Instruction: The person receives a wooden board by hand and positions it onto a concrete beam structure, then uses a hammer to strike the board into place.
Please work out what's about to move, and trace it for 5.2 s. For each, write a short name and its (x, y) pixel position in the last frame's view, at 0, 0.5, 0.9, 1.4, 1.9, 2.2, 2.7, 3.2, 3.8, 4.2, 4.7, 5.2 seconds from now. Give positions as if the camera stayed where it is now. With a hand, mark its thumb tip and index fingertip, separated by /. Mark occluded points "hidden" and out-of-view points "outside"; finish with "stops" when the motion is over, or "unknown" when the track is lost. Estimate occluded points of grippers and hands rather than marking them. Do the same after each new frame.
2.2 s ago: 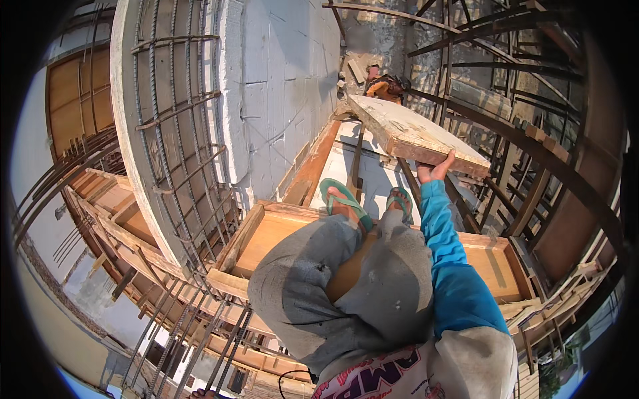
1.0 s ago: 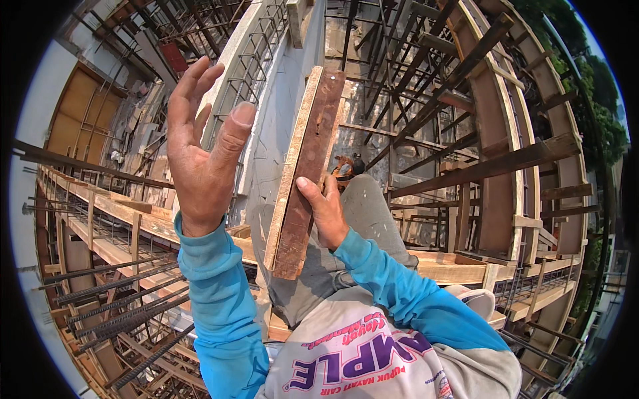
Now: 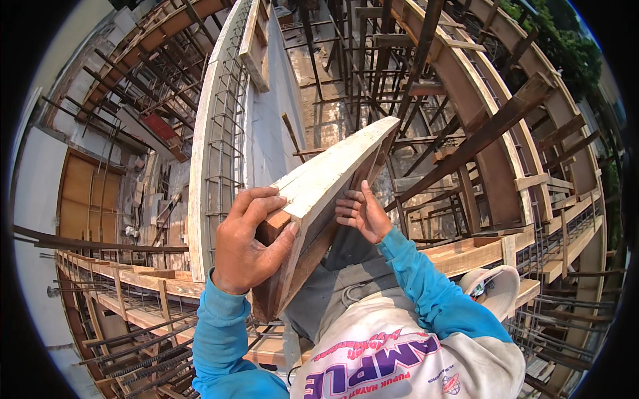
wooden formwork board: (324, 199) (344, 236) (344, 246) (319, 239) (285, 225) (265, 225) (223, 218) (217, 204) (213, 183) (226, 175) (235, 179) (233, 173)
left hand: (289, 228)/(281, 202) (361, 357)/(362, 344) (359, 375)/(352, 367) (344, 381)/(326, 376) (336, 365)/(330, 356) (299, 361)/(279, 359) (238, 323)/(228, 327) (254, 308)/(248, 312) (268, 284)/(244, 276) (264, 275)/(232, 271) (264, 267)/(235, 262) (257, 269)/(227, 260)
right hand: (366, 183)/(346, 194) (404, 134)/(384, 136) (414, 134)/(395, 131) (356, 94)/(338, 97) (290, 89)/(281, 102) (261, 88)/(253, 100) (218, 75)/(213, 82) (205, 74)/(201, 81) (203, 117)/(203, 120) (229, 115)/(230, 116) (248, 122)/(245, 127) (244, 127)/(243, 132)

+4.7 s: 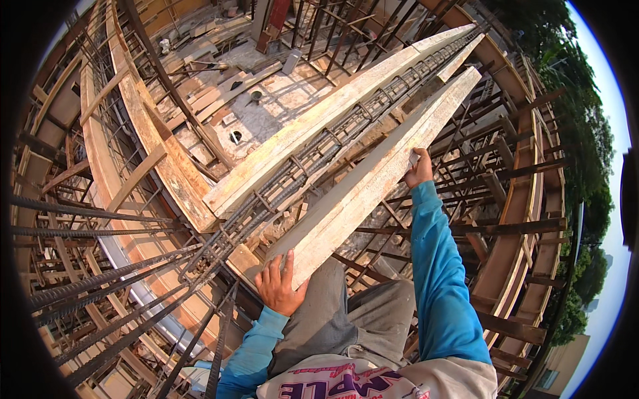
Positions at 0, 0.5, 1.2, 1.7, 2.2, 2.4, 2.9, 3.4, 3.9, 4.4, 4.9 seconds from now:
wooden formwork board: (367, 180) (370, 173) (361, 178) (359, 185) (353, 190) (351, 182) (354, 182) (363, 193) (371, 198) (381, 206) (388, 211)
left hand: (307, 279)/(290, 252) (295, 271)/(281, 239) (303, 276)/(294, 250) (306, 278)/(297, 252) (299, 269)/(290, 241) (291, 261)/(282, 232) (296, 274)/(290, 248) (309, 289)/(300, 260) (321, 307)/(312, 274) (336, 326)/(330, 289) (339, 337)/(334, 297)
right hand: (416, 148)/(407, 145) (409, 147)/(400, 145) (406, 156)/(398, 156) (408, 158)/(398, 157) (408, 152)/(400, 150) (407, 145)/(398, 143) (413, 154)/(403, 151) (425, 150)/(414, 144) (445, 140)/(432, 134) (461, 131)/(448, 125) (474, 119)/(460, 112)

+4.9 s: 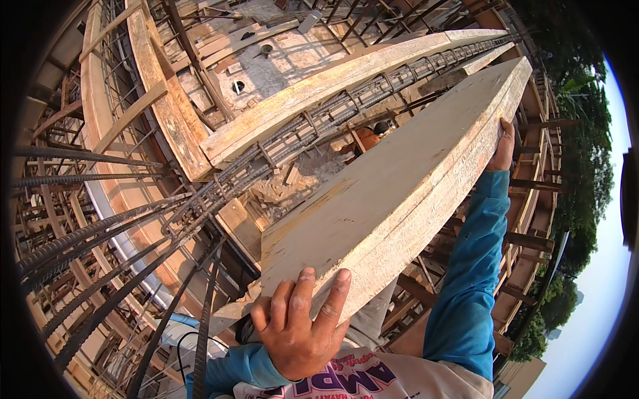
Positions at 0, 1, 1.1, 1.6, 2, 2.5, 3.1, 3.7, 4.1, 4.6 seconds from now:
wooden formwork board: (404, 190) (441, 152) (436, 144) (442, 148) (403, 170) (430, 159) (379, 154) (353, 134) (348, 147) (354, 169)
left hand: (336, 318)/(343, 277) (316, 297)/(232, 269) (287, 287)/(222, 253) (325, 304)/(217, 280) (329, 307)/(258, 282) (323, 334)/(230, 312) (326, 268)/(244, 234) (320, 241)/(229, 198) (308, 238)/(221, 195) (318, 236)/(237, 191)
right hand: (500, 120)/(487, 110) (478, 98)/(467, 96) (469, 90)/(458, 89) (471, 104)/(453, 103) (426, 128)/(410, 130) (449, 105)/(435, 101) (463, 83)/(454, 80) (461, 75)/(454, 69) (449, 75)/(440, 74) (415, 97)/(409, 91)

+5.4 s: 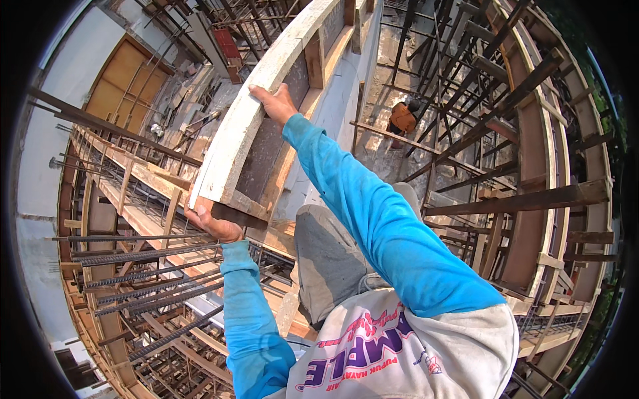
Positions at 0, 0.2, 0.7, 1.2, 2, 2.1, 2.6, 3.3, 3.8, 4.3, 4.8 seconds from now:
wooden formwork board: (275, 115) (286, 96) (282, 82) (277, 80) (257, 128) (254, 127) (262, 121) (262, 121) (260, 118) (265, 107) (277, 93)
left hand: (198, 210)/(189, 192) (207, 199)/(183, 202) (212, 211)/(194, 203) (210, 219)/(193, 209) (207, 210)/(193, 201) (205, 209)/(191, 202) (203, 210)/(191, 198) (211, 210)/(195, 198) (198, 208)/(188, 200) (217, 217)/(186, 208) (213, 216)/(183, 215)
right hand: (250, 87)/(269, 86) (250, 88)/(269, 85) (290, 46)/(295, 47) (283, 46)/(292, 45) (292, 35)/(290, 34) (292, 33)/(289, 33) (290, 31)/(287, 32) (291, 31)/(287, 33) (282, 36)/(286, 32) (279, 43)/(292, 40) (277, 40)/(291, 39)

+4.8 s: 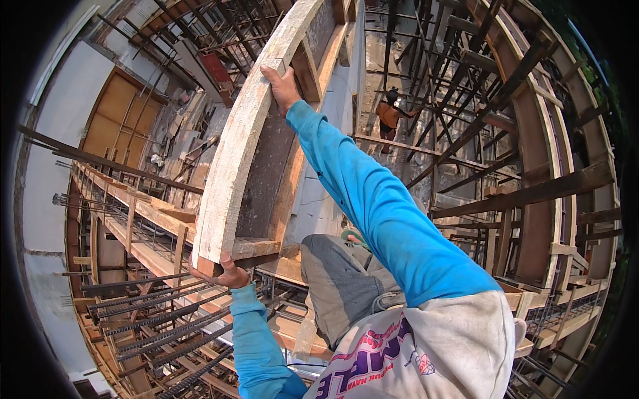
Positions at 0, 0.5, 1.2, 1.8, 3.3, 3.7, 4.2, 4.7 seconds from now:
wooden formwork board: (270, 125) (275, 130) (287, 131) (254, 181) (281, 148) (277, 148) (272, 158) (255, 189)
left hand: (222, 256)/(192, 256) (213, 246)/(183, 255) (202, 235)/(172, 252) (220, 242)/(189, 247) (209, 238)/(185, 245) (213, 235)/(189, 243) (214, 237)/(193, 245) (219, 242)/(191, 247)
right hand: (263, 68)/(276, 64) (386, 150)/(376, 146) (539, 299)/(533, 301) (486, 334)/(484, 340) (505, 356)/(503, 359) (457, 331)/(460, 325) (526, 341)/(527, 343) (480, 347)/(481, 352)

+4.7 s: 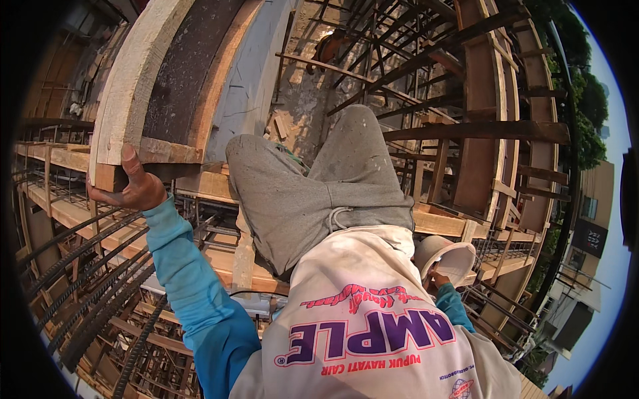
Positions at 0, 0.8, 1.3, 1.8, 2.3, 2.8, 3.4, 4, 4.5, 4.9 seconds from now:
wooden formwork board: (180, 65) (144, 103) (127, 57) (175, 41) (165, 61) (151, 77) (151, 86) (145, 101) (149, 117) (155, 122)
hammer with wooden handle: (430, 276) hidden hidden (361, 173) (271, 158) (253, 174) (247, 175) (248, 185) (249, 173) (252, 176)
left hand: (126, 142)/(94, 163) (149, 140)/(96, 154) (159, 131)/(105, 151) (142, 145)/(101, 161) (138, 155)/(98, 171) (138, 151)/(95, 169) (138, 147)/(94, 167) (133, 146)/(93, 168) stops
right hand: (428, 272)/(428, 278) (461, 276)/(459, 281) (470, 257)/(467, 261) (377, 184)/(364, 186) (257, 153)/(259, 151) (237, 171)/(239, 172) (232, 177)/(233, 180) (228, 183)/(231, 186) (229, 167)/(232, 171) (232, 175)/(233, 178)

